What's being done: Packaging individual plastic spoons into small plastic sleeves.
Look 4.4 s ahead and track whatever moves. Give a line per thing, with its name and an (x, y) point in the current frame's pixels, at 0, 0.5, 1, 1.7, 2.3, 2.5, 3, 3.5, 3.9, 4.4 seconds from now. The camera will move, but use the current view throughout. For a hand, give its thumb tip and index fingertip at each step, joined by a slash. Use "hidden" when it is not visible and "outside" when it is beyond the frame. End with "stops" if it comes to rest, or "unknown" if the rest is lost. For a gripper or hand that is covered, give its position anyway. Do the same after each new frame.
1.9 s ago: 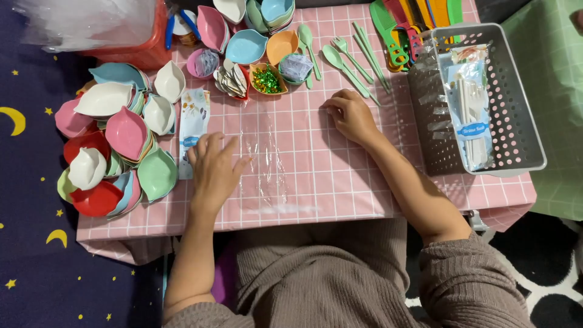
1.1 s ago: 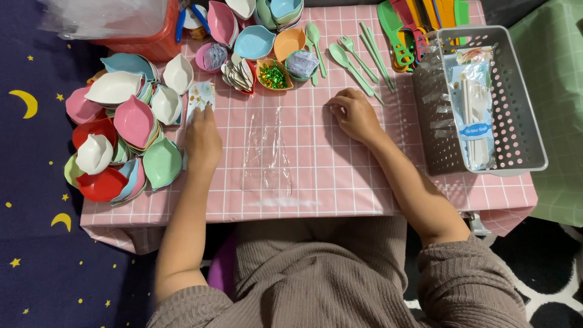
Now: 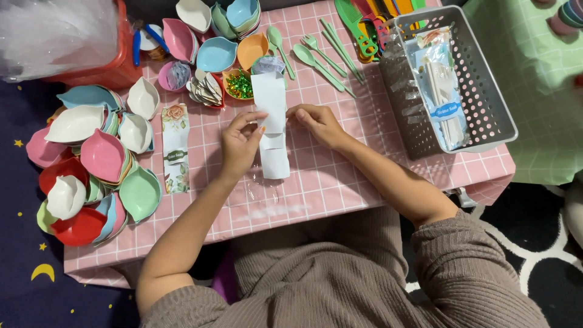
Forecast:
floral paper card with blue label: (271, 126) (285, 135) (285, 142) (291, 158) (285, 134) (273, 122) (278, 116) (274, 117) (279, 102) (282, 99)
left hand: (265, 128)/(266, 113) (275, 114)/(272, 108) (274, 117)/(269, 116) (284, 131)/(281, 131) (285, 131)/(281, 134) (273, 123)/(269, 124) (278, 125)/(274, 134) (274, 121)/(274, 130) (278, 129)/(280, 120) (280, 129)/(278, 129)
right hand: (293, 109)/(283, 118) (290, 118)/(294, 130) (289, 123)/(291, 131) (302, 110)/(302, 117) (304, 102)/(299, 101) (286, 129)/(285, 126) (291, 120)/(291, 119) (290, 119)/(294, 110) (283, 135)/(285, 112) (296, 119)/(295, 100)

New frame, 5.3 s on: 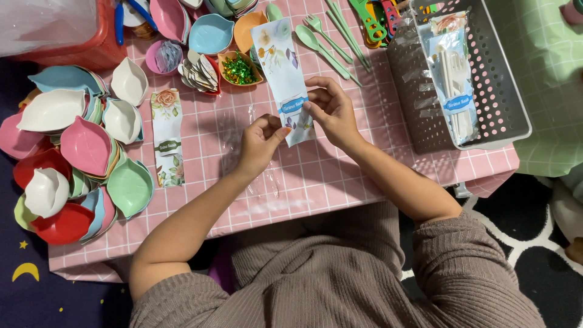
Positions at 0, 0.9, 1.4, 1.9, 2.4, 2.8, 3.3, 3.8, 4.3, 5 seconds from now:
floral paper card with blue label: (284, 84) (286, 80) (293, 73) (275, 81) (265, 77) (286, 90) (282, 104) (284, 112) (283, 117) (282, 128)
left hand: (293, 127)/(285, 128) (297, 134)/(288, 134) (296, 137)/(283, 136) (282, 123)/(279, 96) (278, 122)/(264, 90) (288, 133)/(283, 101) (279, 122)/(258, 91) (272, 115)/(267, 114) (268, 112)/(268, 117) (253, 100)/(254, 102)
right hand: (303, 103)/(306, 83) (307, 97)/(301, 94) (310, 93)/(304, 89) (294, 106)/(291, 95) (292, 122)/(292, 121) (293, 112)/(291, 106) (286, 122)/(288, 119) (285, 125)/(290, 124) (286, 122)/(290, 128) (289, 131)/(292, 135)

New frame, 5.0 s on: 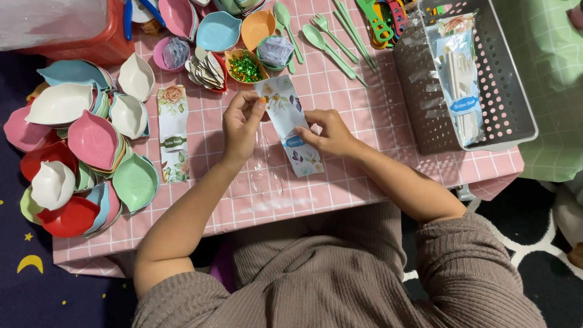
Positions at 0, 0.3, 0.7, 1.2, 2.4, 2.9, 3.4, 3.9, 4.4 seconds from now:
floral paper card with blue label: (289, 126) (289, 126) (289, 133) (287, 134) (294, 108) (298, 93) (291, 92) (300, 83) (298, 86)
left hand: (260, 97)/(261, 99) (258, 97)/(259, 104) (255, 98)/(255, 106) (257, 96)/(259, 94) (289, 118)/(288, 123) (299, 131)/(296, 126) (299, 128)/(294, 127) (296, 129)/(291, 128) (297, 124)/(293, 119)
right hand: (295, 129)/(298, 132) (294, 132)/(296, 137) (293, 138)/(296, 141) (292, 137)/(297, 143) (291, 110)/(292, 119) (301, 102)/(304, 112) (294, 108)/(301, 122) (302, 97)/(304, 112) (298, 106)/(303, 120)

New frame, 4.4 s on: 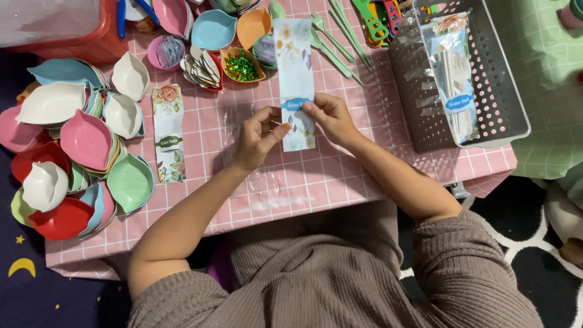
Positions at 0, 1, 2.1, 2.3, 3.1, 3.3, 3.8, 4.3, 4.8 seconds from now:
floral paper card with blue label: (295, 85) (277, 100) (273, 94) (273, 94) (277, 95) (280, 94) (281, 96) (283, 95) (290, 98)
green plastic spoon: (327, 53) (327, 53) (327, 40) (333, 35) (301, 63) (300, 65) (291, 76) (289, 77) (301, 82)
left hand: (294, 123)/(290, 118) (274, 112)/(275, 99) (276, 117)/(252, 88) (276, 118)/(256, 89) (279, 119)/(252, 81) (279, 119)/(280, 99) (281, 128)/(277, 92) (281, 125)/(279, 94) (280, 132)/(285, 99)
right hand: (295, 105)/(300, 119) (289, 121)/(300, 128) (342, 55)/(334, 49) (327, 45)/(334, 40) (292, 74)/(297, 70) (293, 74)/(296, 69) (284, 89)/(286, 63) (282, 93)/(296, 84) (309, 63)/(311, 35)

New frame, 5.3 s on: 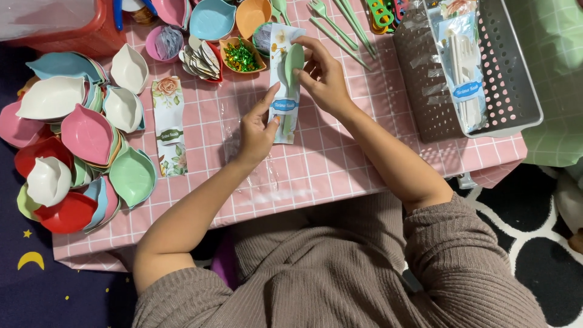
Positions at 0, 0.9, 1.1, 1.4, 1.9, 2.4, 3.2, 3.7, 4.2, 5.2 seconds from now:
floral paper card with blue label: (286, 85) (280, 81) (277, 82) (274, 83) (269, 83) (273, 85) (278, 87) (286, 89) (290, 90) (293, 91)
green plastic spoon: (290, 86) (287, 92) (285, 93) (282, 95) (277, 93) (280, 95) (284, 97) (287, 101) stops
green plastic fork: (333, 26) (333, 26) (333, 26) (333, 26) (333, 26) (341, 34) (314, 34) (282, 52) (283, 63) (286, 83)
left hand: (278, 119)/(277, 85) (279, 114)/(251, 73) (282, 111)/(260, 82) (280, 109)/(265, 82) (275, 107)/(259, 83) (279, 110)/(264, 82) (281, 111)/(263, 85) (287, 116)/(270, 87) (290, 118)/(274, 85) (290, 120)/(279, 86)
right hand: (296, 71)/(293, 45) (289, 77)/(287, 54) (286, 79)/(285, 54) (291, 64)/(287, 43) (339, 38)/(338, 39) (355, 37)/(350, 27) (319, 45)/outside (295, 64)/(324, 11) (298, 61)/(315, 13) (295, 72)/(302, 24)

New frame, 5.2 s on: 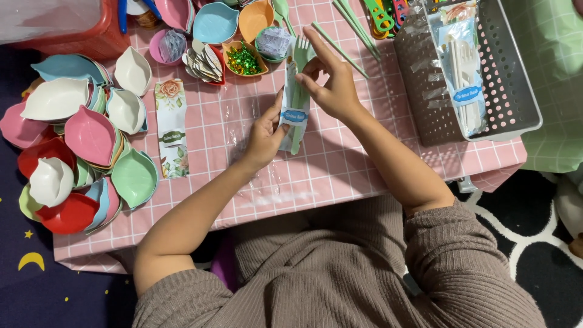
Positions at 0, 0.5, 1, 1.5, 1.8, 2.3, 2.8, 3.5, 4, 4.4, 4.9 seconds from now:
floral paper card with blue label: (296, 95) (289, 88) (285, 85) (287, 88) (279, 86) (278, 85) (278, 84) (280, 84) (281, 83) stops
green plastic spoon: (293, 105) (285, 97) (283, 97) (286, 98) (285, 92) (281, 92) (282, 91) (285, 92) (286, 91) stops
green plastic fork: (298, 87) (288, 95) (285, 95) (289, 99) (281, 99) (280, 97) (281, 97) (284, 98) stops
left hand: (293, 123)/(283, 89) (297, 128)/(274, 85) (294, 121)/(283, 91) (296, 126)/(291, 109) (293, 121)/(285, 107) (291, 119)/(283, 106) (290, 119)/(283, 106) (290, 118)/(286, 102) (287, 115)/(284, 98) (289, 116)/(286, 104) (290, 117)/(286, 105)
right hand: (299, 76)/(306, 29) (289, 87)/(290, 47) (291, 81)/(288, 59) (297, 73)/(289, 71) (290, 75)/(298, 55) (286, 82)/(289, 63) (280, 89)/(294, 53) (283, 88)/(288, 69) (289, 80)/(287, 58) (292, 75)/(290, 56) (292, 76)/(297, 70)

